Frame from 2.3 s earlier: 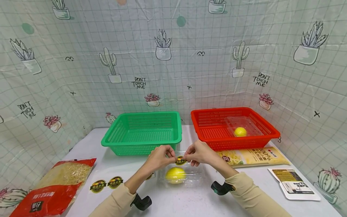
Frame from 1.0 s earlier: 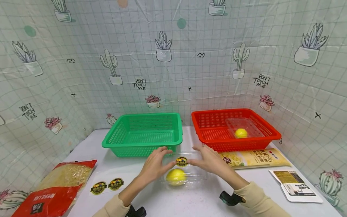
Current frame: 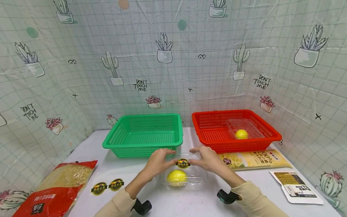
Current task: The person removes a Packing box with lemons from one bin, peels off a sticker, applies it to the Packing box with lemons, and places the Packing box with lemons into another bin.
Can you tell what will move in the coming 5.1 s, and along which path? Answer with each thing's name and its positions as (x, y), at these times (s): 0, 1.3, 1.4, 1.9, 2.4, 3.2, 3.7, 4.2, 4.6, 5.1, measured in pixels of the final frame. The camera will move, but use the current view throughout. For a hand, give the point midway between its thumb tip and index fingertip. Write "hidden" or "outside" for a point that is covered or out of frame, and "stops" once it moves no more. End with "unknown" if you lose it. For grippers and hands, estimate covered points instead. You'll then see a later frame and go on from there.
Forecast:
clear plastic box with lemon: (183, 172) (183, 172) (183, 172) (183, 172) (183, 172) (183, 172) (183, 172) (182, 173) (181, 168) (177, 153)
black and gold sticker: (183, 163) (183, 163) (183, 163) (183, 163) (183, 163) (183, 163) (183, 163) (182, 164) (181, 159) (176, 143)
left hand: (179, 156) (180, 157) (180, 157) (181, 155) (181, 159) (170, 158) (168, 157) (168, 156) (166, 152) (160, 143)
right hand: (189, 156) (188, 157) (189, 156) (186, 154) (186, 158) (200, 163) (200, 171) (201, 172) (202, 167) (201, 148)

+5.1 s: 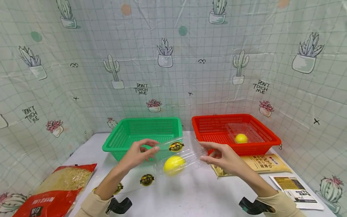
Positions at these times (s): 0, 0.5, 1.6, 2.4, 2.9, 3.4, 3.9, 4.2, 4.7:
clear plastic box with lemon: (177, 156) (166, 144) (161, 133) (159, 130) (160, 135) (160, 136) stops
black and gold sticker: (176, 146) (167, 135) (160, 124) (158, 123) (159, 127) (158, 130) (159, 131) (158, 133) (159, 134)
left hand: (160, 146) (151, 137) (151, 129) (152, 129) (153, 135) (152, 137) (152, 138) stops
right hand: (201, 151) (192, 136) (180, 120) (170, 127) (168, 133) (167, 136) (167, 137) (164, 140) (167, 140)

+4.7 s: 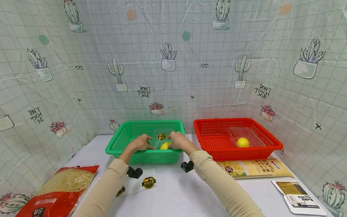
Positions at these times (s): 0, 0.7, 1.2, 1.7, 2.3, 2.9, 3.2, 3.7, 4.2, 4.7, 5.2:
clear plastic box with lemon: (246, 137) (246, 137) (246, 137) (246, 137) (246, 137) (246, 137) (244, 136) (241, 137) (233, 136) stops
left hand: (156, 143) (158, 143) (161, 142) (184, 142) (217, 146) (228, 142) stops
right hand: (169, 143) (172, 142) (187, 138) (214, 140) (238, 140) (252, 138) (252, 137) (248, 139) (239, 139) stops

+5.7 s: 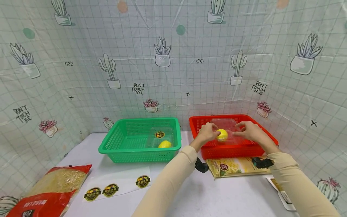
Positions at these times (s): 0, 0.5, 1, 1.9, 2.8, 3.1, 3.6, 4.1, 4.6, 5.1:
clear plastic box with lemon: (225, 130) (222, 129) (216, 129) (207, 140) (194, 148) (188, 154) (186, 164) (185, 172) (185, 178) (184, 178)
left hand: (219, 130) (214, 125) (206, 122) (193, 134) (173, 143) (167, 145) (164, 151) (165, 155) (167, 159) (168, 159)
right hand: (233, 130) (230, 125) (226, 121) (220, 125) (213, 140) (211, 147) (209, 159) (208, 169) (207, 173) (205, 172)

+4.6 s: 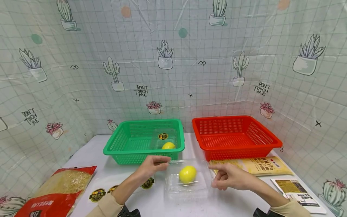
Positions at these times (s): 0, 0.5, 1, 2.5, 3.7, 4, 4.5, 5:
white sticker sheet: (114, 183) (114, 183) (114, 183) (114, 183) (125, 186) (126, 184) stops
left hand: (171, 160) (171, 160) (169, 160) (120, 188) (123, 188) (124, 188) (125, 189) (127, 188)
right hand: (211, 174) (208, 173) (207, 171) (204, 171) stops

